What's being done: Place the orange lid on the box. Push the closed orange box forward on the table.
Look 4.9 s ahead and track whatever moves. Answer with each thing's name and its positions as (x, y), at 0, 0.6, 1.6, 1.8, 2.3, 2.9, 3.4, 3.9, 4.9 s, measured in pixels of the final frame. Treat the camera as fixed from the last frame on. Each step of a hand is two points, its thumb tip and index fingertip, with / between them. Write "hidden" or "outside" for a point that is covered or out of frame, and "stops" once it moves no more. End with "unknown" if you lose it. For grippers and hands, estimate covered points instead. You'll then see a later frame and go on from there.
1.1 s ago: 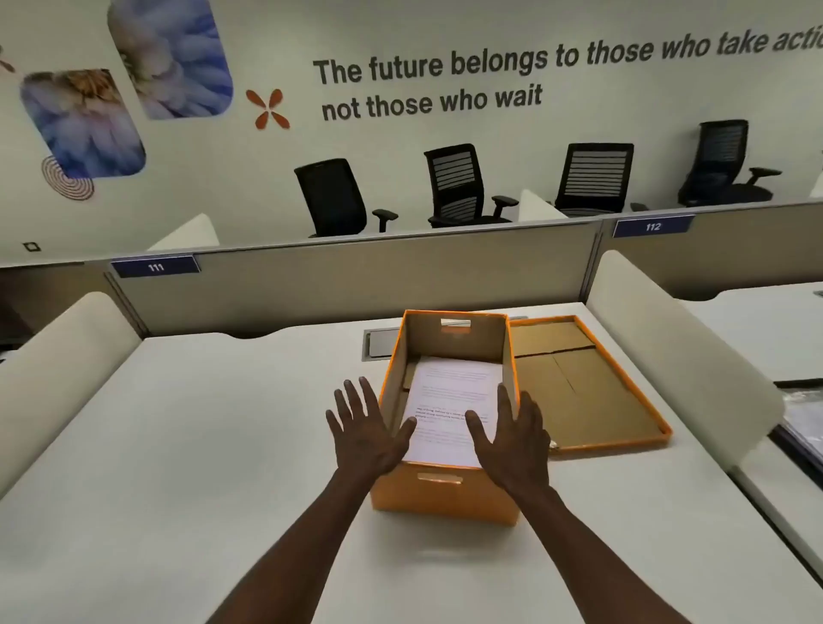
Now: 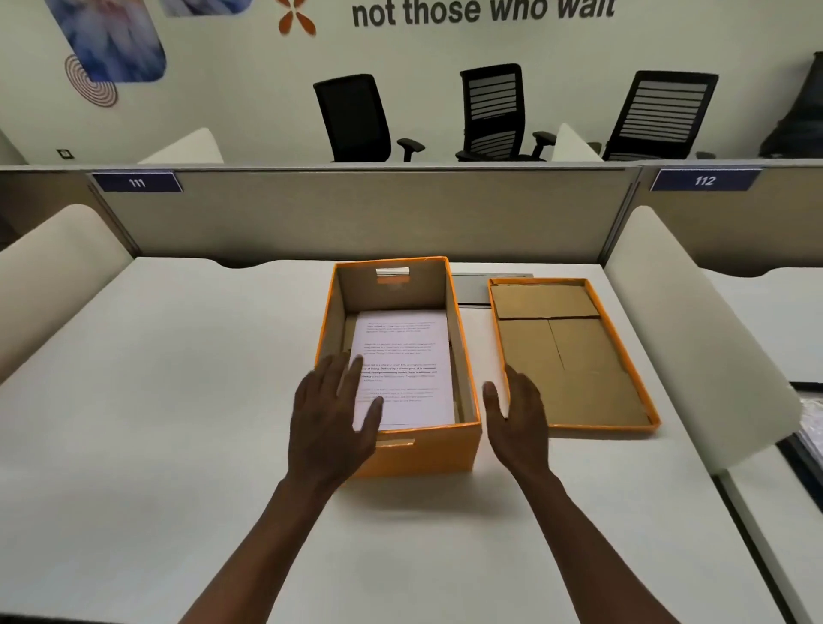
orange box lid: (568, 352) (569, 378) (601, 366) (592, 310) (571, 246) (399, 277) (393, 349) (397, 341) (398, 342)
left hand: (385, 403)/(363, 363) (508, 463)/(516, 468) (577, 451)/(568, 432) (591, 454)/(577, 413) (497, 333)/(482, 300) (302, 339)/(294, 312) (308, 386)/(291, 359) (332, 388)/(306, 356) (322, 347)/(309, 337)
right hand: (488, 396)/(505, 379) (534, 472)/(527, 462) (537, 364)/(544, 330) (563, 346)/(572, 314) (634, 288)/(673, 224) (470, 265)/(483, 243) (465, 353)/(470, 334) (465, 344)/(468, 330) (459, 336)/(473, 327)

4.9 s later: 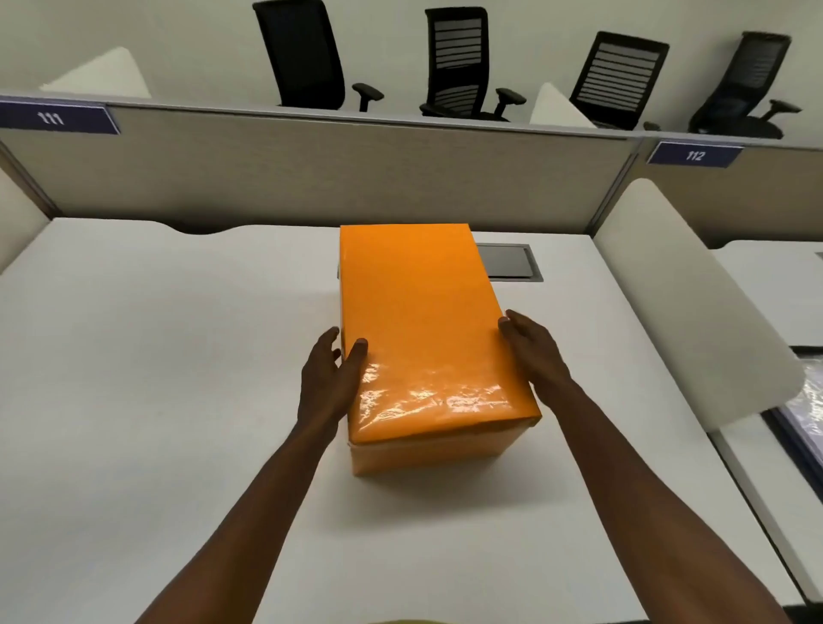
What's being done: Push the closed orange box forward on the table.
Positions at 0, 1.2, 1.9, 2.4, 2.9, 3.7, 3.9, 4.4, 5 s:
orange cardboard box: (435, 450) (435, 450) (435, 450) (435, 450) (424, 456) (354, 454) (284, 437) (22, 385) outside
orange box lid: (426, 324) (429, 342) (422, 327) (413, 316) (415, 327) (335, 323) (246, 308) outside outside
left hand: (360, 337)/(335, 323) (380, 241)/(360, 219) (373, 282)/(341, 263) (390, 399)/(347, 334) (389, 458)/(367, 367) (304, 446)/(266, 371) (220, 432)/(174, 358) outside outside
right hand: (503, 319)/(508, 307) (431, 243)/(446, 221) (448, 291)/(475, 263) (470, 372)/(509, 333) (450, 464)/(480, 371) (386, 442)/(397, 359) (309, 417)/(316, 336) (52, 369)/(62, 296) (19, 385)/(16, 306)

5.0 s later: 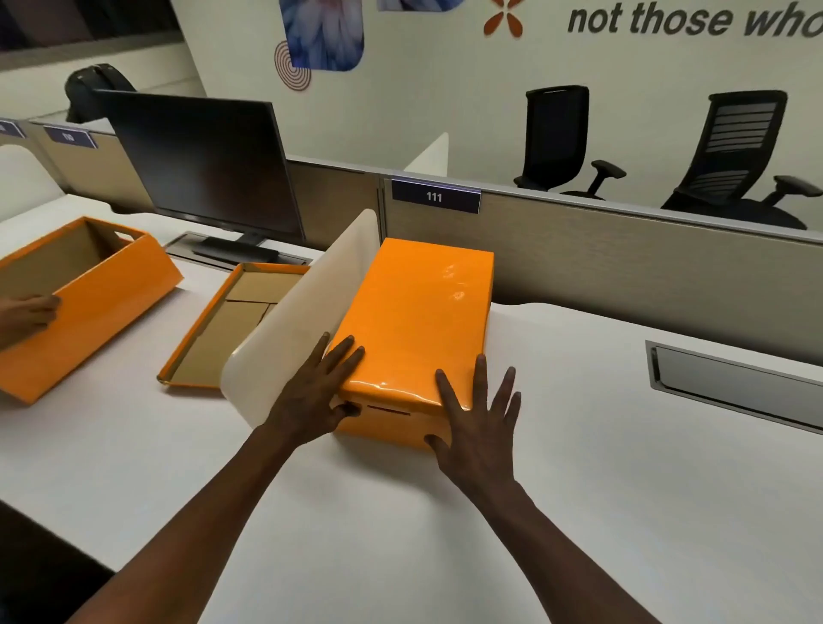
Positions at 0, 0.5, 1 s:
left hand: (358, 414)/(357, 348) (383, 424)/(398, 366) (376, 421)/(388, 365)
right hand: (424, 438)/(445, 371) (426, 425)/(425, 373) (426, 425)/(409, 376)

